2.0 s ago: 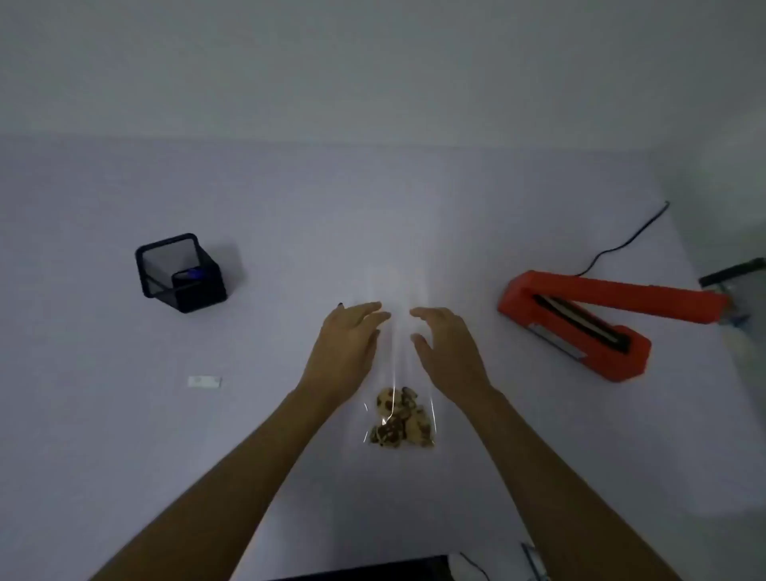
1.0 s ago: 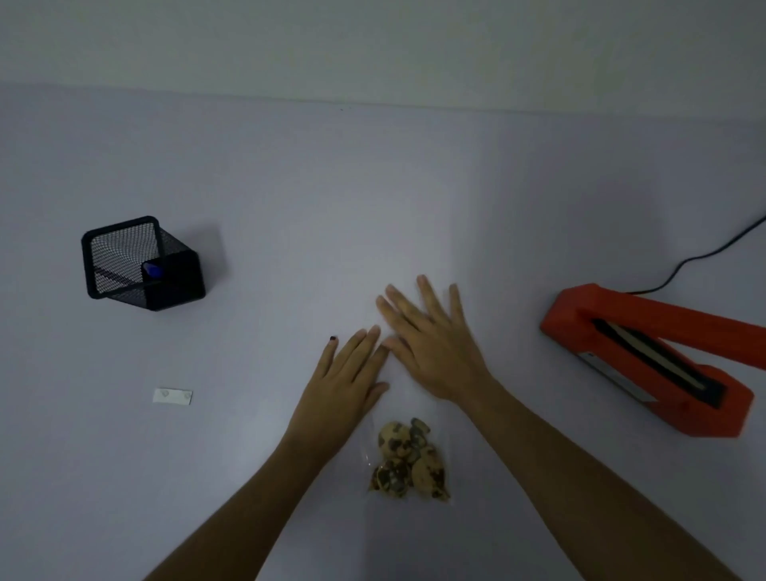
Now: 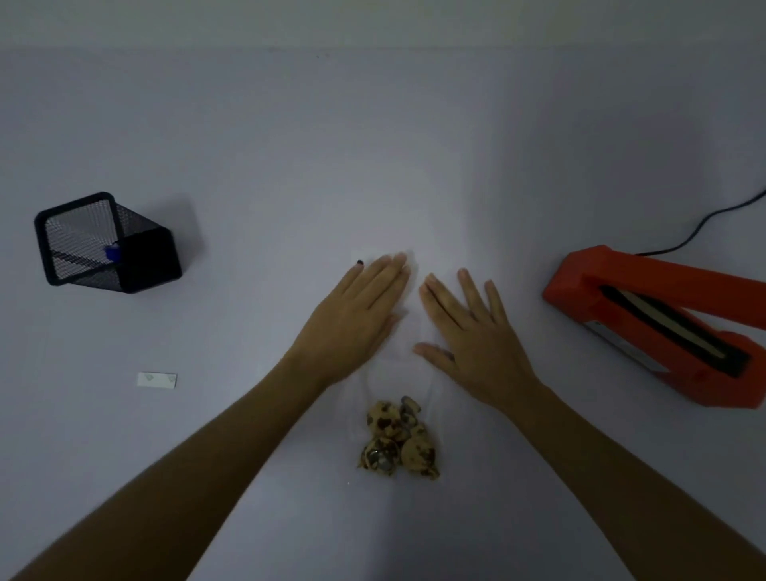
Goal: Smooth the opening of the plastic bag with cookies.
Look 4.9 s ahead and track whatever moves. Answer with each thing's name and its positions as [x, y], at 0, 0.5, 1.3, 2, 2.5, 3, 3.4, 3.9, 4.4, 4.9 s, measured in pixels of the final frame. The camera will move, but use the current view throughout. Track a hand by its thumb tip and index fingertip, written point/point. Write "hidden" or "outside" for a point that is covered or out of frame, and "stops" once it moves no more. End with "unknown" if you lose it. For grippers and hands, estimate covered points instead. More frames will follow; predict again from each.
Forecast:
clear plastic bag of cookies: [399, 389] [399, 389] [399, 391] [397, 394] [394, 404] [398, 394] [396, 411] [398, 397] [401, 394] [391, 397]
left hand: [394, 311]/[395, 272] [384, 344]/[377, 288] [385, 384]/[376, 287] [369, 396]/[359, 335] [369, 408]/[358, 332] [373, 409]/[360, 332] [372, 407]/[360, 331] [374, 409]/[361, 331] [380, 393]/[376, 307] [376, 395]/[357, 288]
right hand: [419, 345]/[430, 290] [419, 345]/[429, 291] [421, 395]/[460, 304] [416, 392]/[460, 303] [379, 382]/[422, 289] [436, 394]/[484, 293] [384, 380]/[397, 309] [414, 395]/[441, 302] [414, 394]/[450, 299] [392, 330]/[396, 280]

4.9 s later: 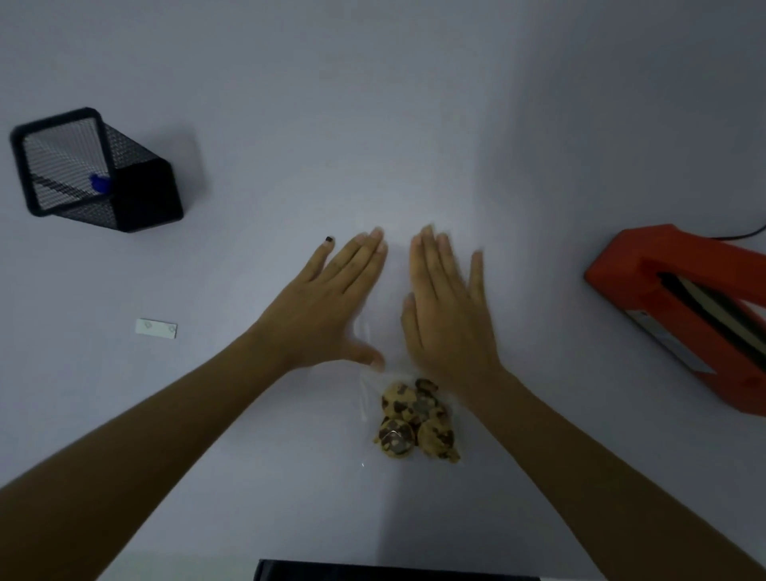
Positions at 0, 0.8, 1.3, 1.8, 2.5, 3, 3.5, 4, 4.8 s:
clear plastic bag of cookies: [405, 365] [410, 359] [409, 356] [409, 357] [413, 359] [414, 358] [414, 360] [420, 365] [425, 360]
left hand: [389, 363]/[377, 246] [413, 273]/[405, 226] [385, 321]/[383, 259] [391, 373]/[387, 284] [395, 372]/[387, 282] [394, 375]/[387, 283] [395, 374]/[388, 282] [396, 375]/[388, 279] [387, 307]/[357, 284]
right hand: [413, 296]/[422, 240] [412, 275]/[438, 220] [410, 276]/[438, 220] [413, 282]/[450, 214] [436, 320]/[447, 257] [428, 270]/[416, 225] [429, 294]/[451, 229] [442, 359]/[501, 283] [450, 359]/[498, 284]

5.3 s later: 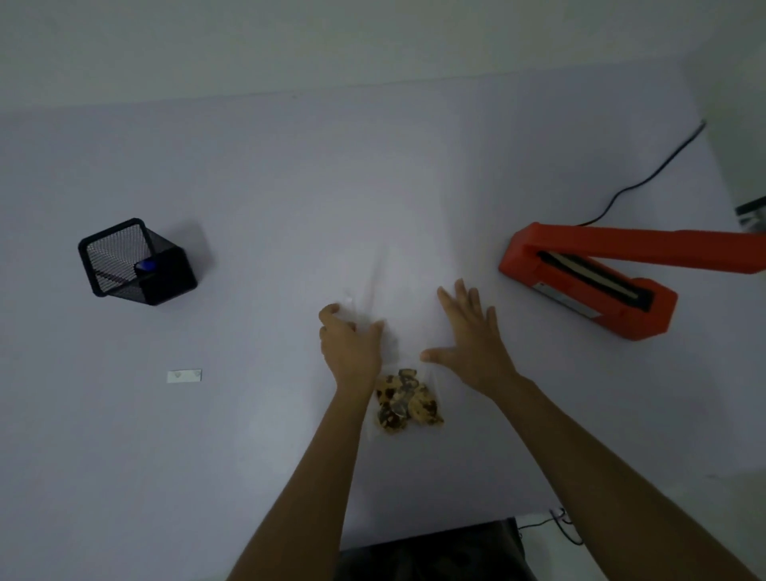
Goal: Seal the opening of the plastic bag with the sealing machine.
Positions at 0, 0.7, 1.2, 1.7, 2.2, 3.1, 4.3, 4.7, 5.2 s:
clear plastic bag of cookies: [402, 353] [456, 364] [575, 380] [574, 365] [576, 364] [578, 359] [572, 363] [568, 363] [557, 366]
left hand: [382, 318]/[340, 306] [436, 322]/[445, 330] [563, 332]/[568, 331] [564, 293]/[563, 307] [567, 289]/[569, 306] [571, 285]/[569, 302] [565, 284]/[566, 301] [566, 286]/[558, 301] [508, 361]/[497, 349]
right hand: [420, 351]/[445, 284] [479, 348]/[476, 328] [622, 333]/[603, 335] [611, 313]/[600, 321] [607, 313]/[603, 318] outside [717, 300]/[698, 304] [697, 303]/[693, 305] [690, 300]/[697, 314]

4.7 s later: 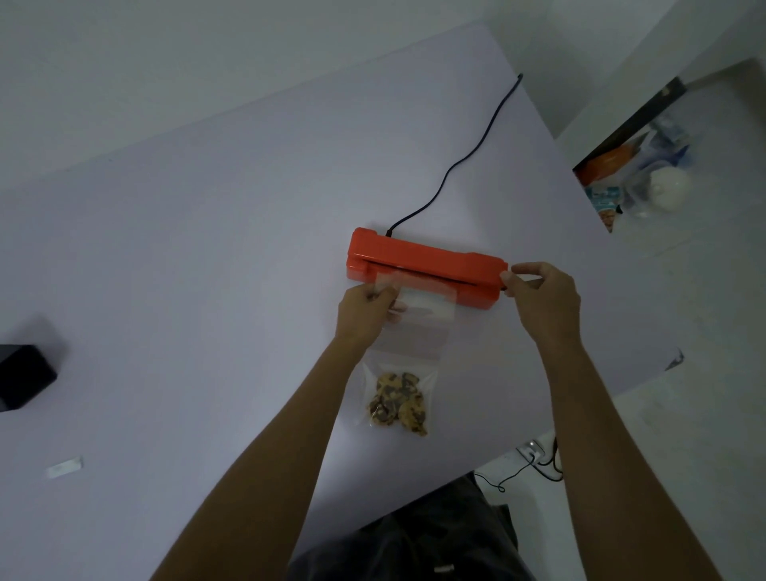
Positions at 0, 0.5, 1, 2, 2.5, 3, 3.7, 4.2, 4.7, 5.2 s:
clear plastic bag of cookies: [407, 356] [406, 359] [400, 364] [403, 363] [402, 362] [403, 362] [405, 359] [403, 349] [401, 341] [385, 343]
red heat sealing machine: [426, 267] [427, 265] [425, 267] [425, 267] [424, 268] [423, 261] [410, 260] [408, 257] [409, 259] [417, 247]
left hand: [395, 282]/[398, 295] [368, 364]/[358, 355] [370, 395]/[361, 370] [371, 394]/[362, 367] [371, 395]/[362, 367] [358, 314]/[341, 289] [360, 259]/[365, 230] [361, 264]/[363, 232] [361, 260]/[366, 236] [345, 308]/[343, 280]
right hand: [505, 268]/[509, 269] [502, 266]/[518, 276] [502, 267]/[529, 271] [503, 267]/[530, 274] [504, 269]/[531, 278] [551, 280]/[527, 310] [437, 304]/[433, 308] [434, 291]/[426, 294] [440, 307]/[433, 302] [419, 307]/[408, 300]

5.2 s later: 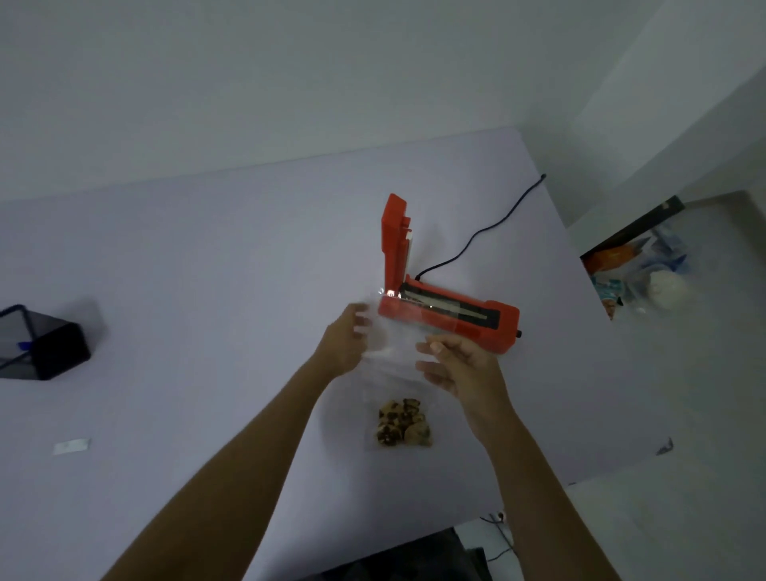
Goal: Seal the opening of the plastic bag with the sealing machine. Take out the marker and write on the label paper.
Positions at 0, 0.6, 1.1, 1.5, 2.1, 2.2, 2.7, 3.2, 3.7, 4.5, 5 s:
clear plastic bag of cookies: [401, 374] [287, 391] [274, 383] [263, 385] stops
blue marker pen: [22, 347] [22, 347] [22, 347] [22, 347] [9, 351] [4, 350] outside outside outside [87, 474] [100, 491]
left hand: [367, 339]/[368, 315] [261, 413]/[257, 409] [249, 394]/[234, 384] [126, 397]/[117, 378] outside outside outside outside outside outside [59, 458]/[55, 433]
right hand: [436, 346]/[428, 339] [302, 331]/[298, 333] [286, 336]/[304, 317] [227, 351]/[242, 324] [11, 350]/[23, 337] [7, 343]/[17, 340] outside outside outside [55, 482]/[76, 441] [76, 495]/[96, 482]

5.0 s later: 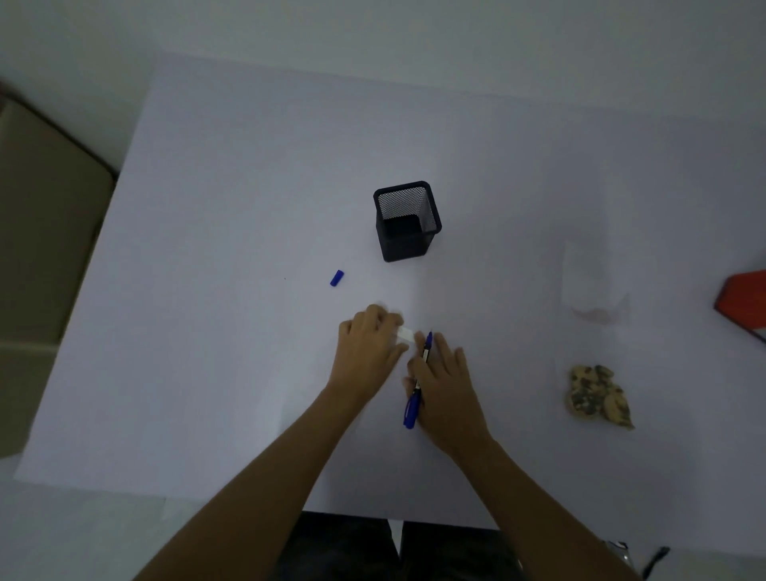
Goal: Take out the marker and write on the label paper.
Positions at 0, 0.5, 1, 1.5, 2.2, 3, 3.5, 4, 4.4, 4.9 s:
blue marker pen: [419, 381] [416, 380] [434, 355] [454, 316] [437, 322] [430, 328] [452, 311] [448, 300] [451, 301] [455, 302]
small white label paper: [406, 334] [410, 339] [413, 334] [431, 349] [416, 321] hidden hidden hidden hidden hidden
left hand: [407, 338]/[399, 314] [407, 333]/[402, 323] [403, 328]/[405, 330] [422, 329]/[412, 338] [407, 344]/[415, 322] [409, 343]/[409, 332] [413, 344]/[409, 325] [411, 342]/[406, 324] stops
right hand: [411, 378]/[415, 372] [410, 382]/[415, 372] [412, 348]/[419, 350] [429, 325]/[428, 328] [427, 320]/[425, 321] [409, 300]/[412, 294] [412, 295]/[416, 312] stops

